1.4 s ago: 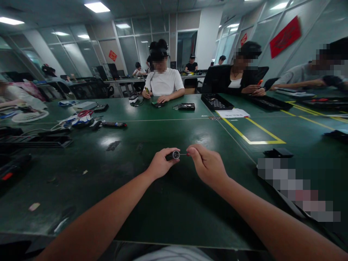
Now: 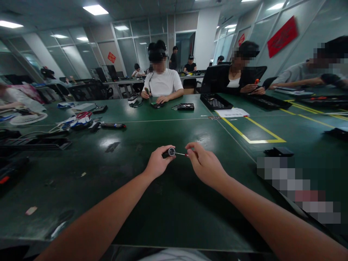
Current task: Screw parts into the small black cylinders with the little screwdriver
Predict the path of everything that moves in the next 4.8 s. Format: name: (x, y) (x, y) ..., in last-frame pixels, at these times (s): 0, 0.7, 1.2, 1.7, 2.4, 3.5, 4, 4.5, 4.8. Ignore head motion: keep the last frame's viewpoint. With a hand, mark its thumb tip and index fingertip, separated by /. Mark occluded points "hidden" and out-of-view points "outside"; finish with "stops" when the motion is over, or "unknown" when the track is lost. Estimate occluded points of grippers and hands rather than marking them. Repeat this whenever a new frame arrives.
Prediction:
small red-handled screwdriver: (188, 155) (187, 155) (185, 151) (193, 147) (190, 148) (187, 153) (188, 152) (193, 147) (191, 146)
right hand: (188, 152)/(185, 150) (185, 156)/(183, 151) (184, 153)/(185, 151) (196, 139)/(195, 144) (192, 146)/(191, 146) (190, 149)/(185, 153) (190, 149)/(187, 147) (198, 138)/(196, 144) (198, 139)/(195, 142)

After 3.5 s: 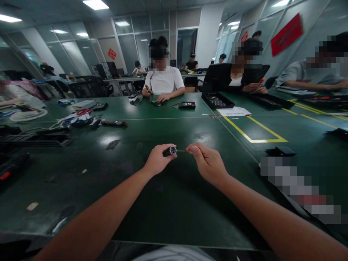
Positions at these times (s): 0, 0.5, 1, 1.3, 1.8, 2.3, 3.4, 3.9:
small red-handled screwdriver: (188, 151) (189, 150) (194, 146) stops
left hand: (175, 156)/(176, 146) (175, 155)/(176, 146) (173, 153)/(174, 144) (174, 155)/(176, 146) (175, 157)/(176, 147) (175, 156)/(174, 146) (177, 155)/(176, 152) (175, 159)/(174, 156)
right hand: (192, 147)/(186, 151) (191, 147)/(188, 145) (200, 136)/(197, 142) (200, 137)/(196, 140) (197, 141)/(194, 144) stops

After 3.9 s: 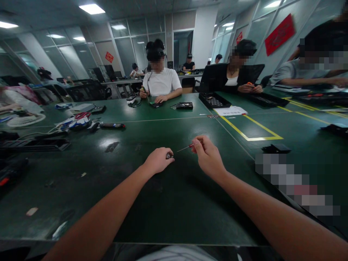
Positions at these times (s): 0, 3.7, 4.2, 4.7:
right hand: (195, 140)/(192, 144) (188, 145)/(186, 149) stops

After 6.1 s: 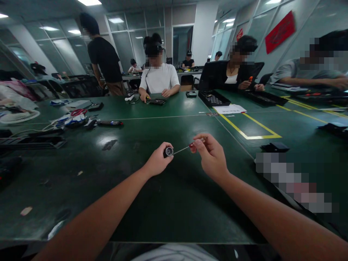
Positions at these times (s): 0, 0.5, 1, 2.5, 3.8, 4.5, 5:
small red-handled screwdriver: (190, 146) (187, 146) (185, 149) (186, 151) (184, 151) (185, 154) (187, 154)
right hand: (195, 141)/(193, 141) (189, 143)/(188, 141) (186, 150)/(183, 149) (189, 145)/(184, 147) (184, 151)/(183, 143) (186, 150)/(182, 146) (188, 147)/(183, 147)

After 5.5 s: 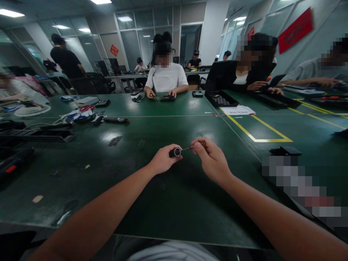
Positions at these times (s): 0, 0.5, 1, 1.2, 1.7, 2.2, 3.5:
small black cylinder with silver rim: (175, 152) (176, 152) (176, 152) (177, 153) (178, 154) (178, 154) (184, 165)
left hand: (182, 158)/(182, 152) (183, 157)/(183, 150) (183, 158)/(184, 147) (184, 159)/(185, 147) (184, 160)/(185, 148) (184, 161)/(186, 149) (183, 168)/(192, 163)
right hand: (195, 143)/(192, 145) (203, 135)/(200, 140) (198, 142)/(196, 144) (200, 142)/(197, 144) (198, 143)/(196, 146) (197, 143)/(195, 146) (199, 140)/(198, 142)

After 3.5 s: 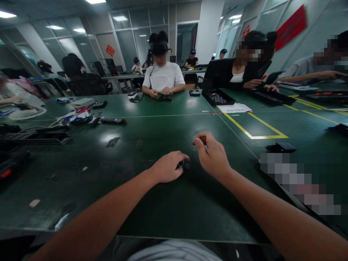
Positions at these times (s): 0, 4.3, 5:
small red-handled screwdriver: (194, 144) (189, 147) (189, 149)
small black cylinder with silver rim: hidden (25, 165) (92, 145)
left hand: (181, 167)/(189, 162) (29, 161)/(32, 158) (96, 144)/(100, 142)
right hand: (196, 139)/(195, 141) (190, 143)/(188, 145) (188, 144)/(188, 147)

